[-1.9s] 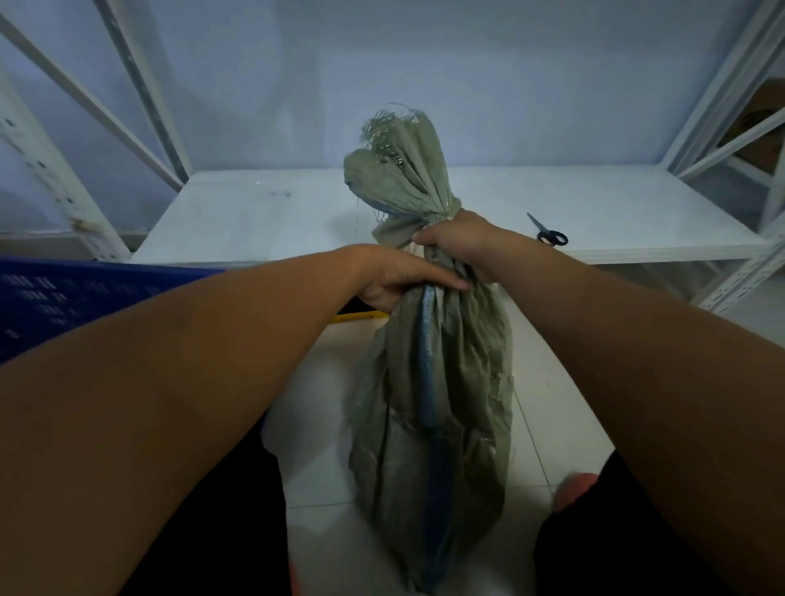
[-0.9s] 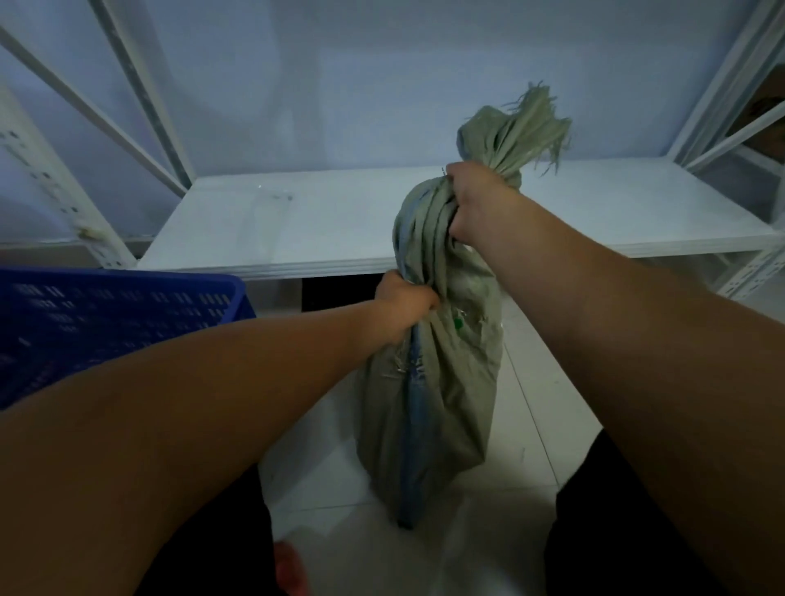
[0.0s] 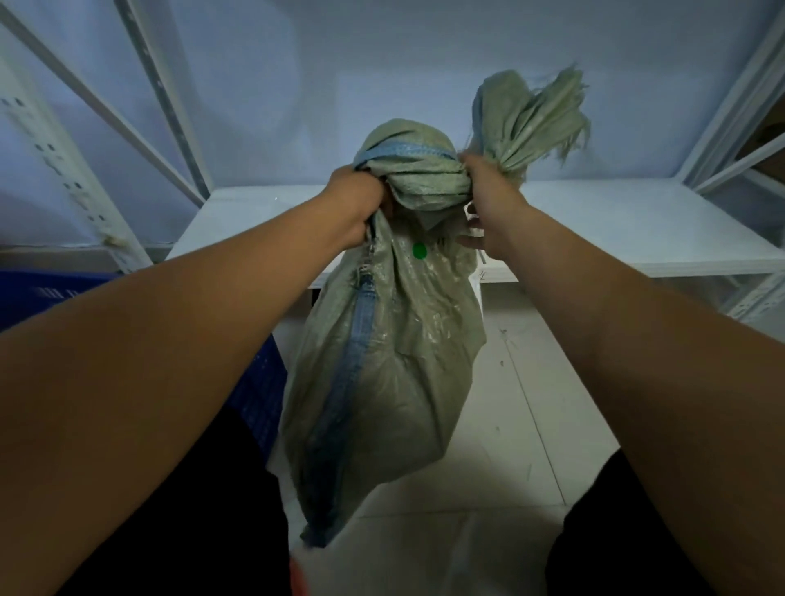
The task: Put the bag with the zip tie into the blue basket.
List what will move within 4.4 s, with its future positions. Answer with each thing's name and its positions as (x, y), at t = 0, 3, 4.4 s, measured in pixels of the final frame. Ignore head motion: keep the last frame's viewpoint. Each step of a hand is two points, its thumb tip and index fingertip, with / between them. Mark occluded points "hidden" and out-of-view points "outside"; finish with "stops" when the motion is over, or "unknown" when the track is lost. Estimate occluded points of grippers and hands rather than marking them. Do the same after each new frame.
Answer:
green woven sack with blue stripe: (395, 307) (13, 337) (106, 345)
left hand: (378, 205)/(392, 183) outside (91, 364)/(92, 390)
right hand: (456, 160)/(451, 185) (57, 217)/(43, 213) (54, 232)/(31, 233)

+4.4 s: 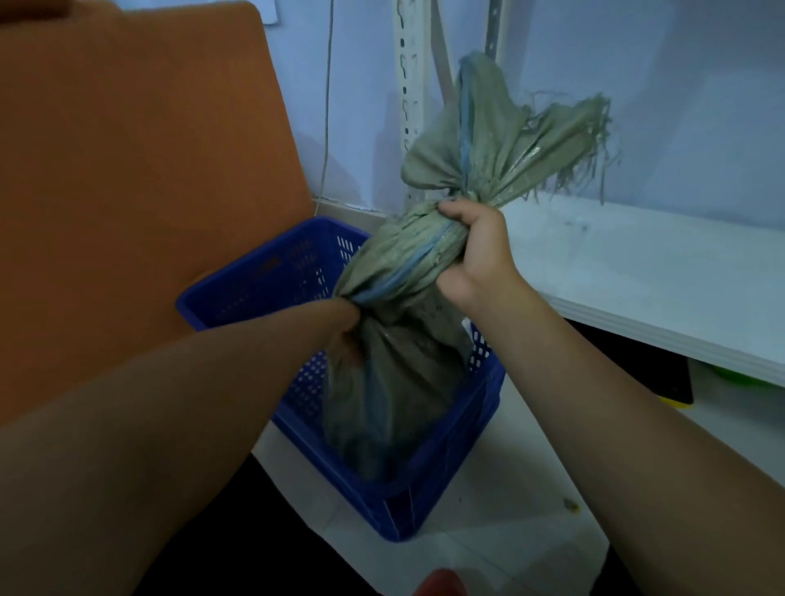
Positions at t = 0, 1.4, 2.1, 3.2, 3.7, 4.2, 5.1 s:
green woven sack with blue stripe: (405, 317) (402, 348) (369, 369) (380, 379) (385, 374) (382, 385) (383, 384)
left hand: (374, 321)/(363, 340) (433, 283)/(436, 293) (385, 250)/(373, 250) (386, 359)/(378, 311) (397, 426)/(385, 379) (352, 440)/(347, 418) (358, 405)/(361, 378)
right hand: (432, 213)/(420, 211) (467, 276)/(465, 276) (359, 404)/(372, 389) (380, 383)/(384, 397) (389, 389)/(381, 373) (387, 386)/(401, 373) (399, 359)/(400, 348)

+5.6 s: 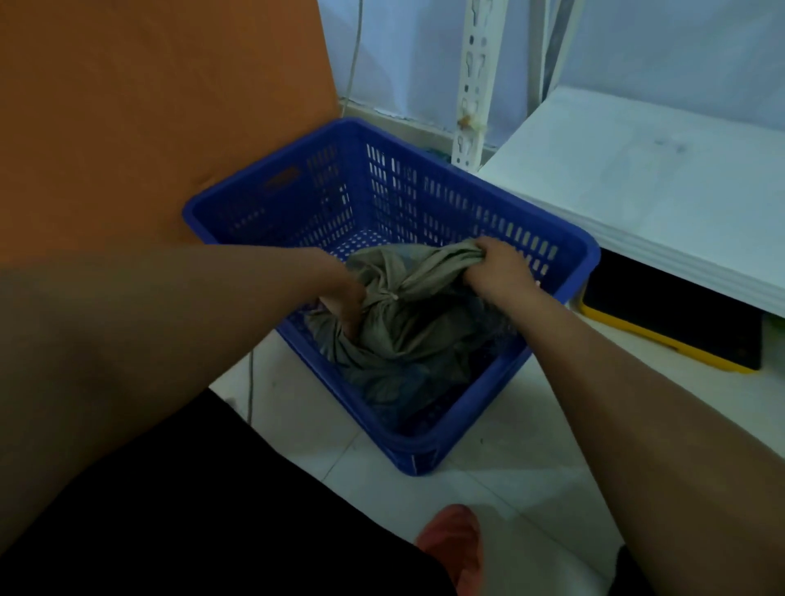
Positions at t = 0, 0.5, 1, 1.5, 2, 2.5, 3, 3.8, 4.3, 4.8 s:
left hand: (358, 348)/(354, 317) (396, 330)/(362, 303) (387, 378)/(380, 343) (401, 347)/(386, 313) (399, 367)/(382, 287) (409, 366)/(396, 323) (399, 360)/(389, 339) (388, 373)/(390, 318) (403, 375)/(406, 312) (424, 372)/(424, 335)
right hand: (465, 269)/(462, 259) (392, 301)/(397, 273) (401, 327)/(404, 312) (411, 319)/(418, 297) (408, 293)/(414, 261) (408, 294)/(412, 274) (410, 314)/(414, 305) (415, 297)/(421, 281) (407, 332)/(412, 305) (415, 314)/(418, 303)

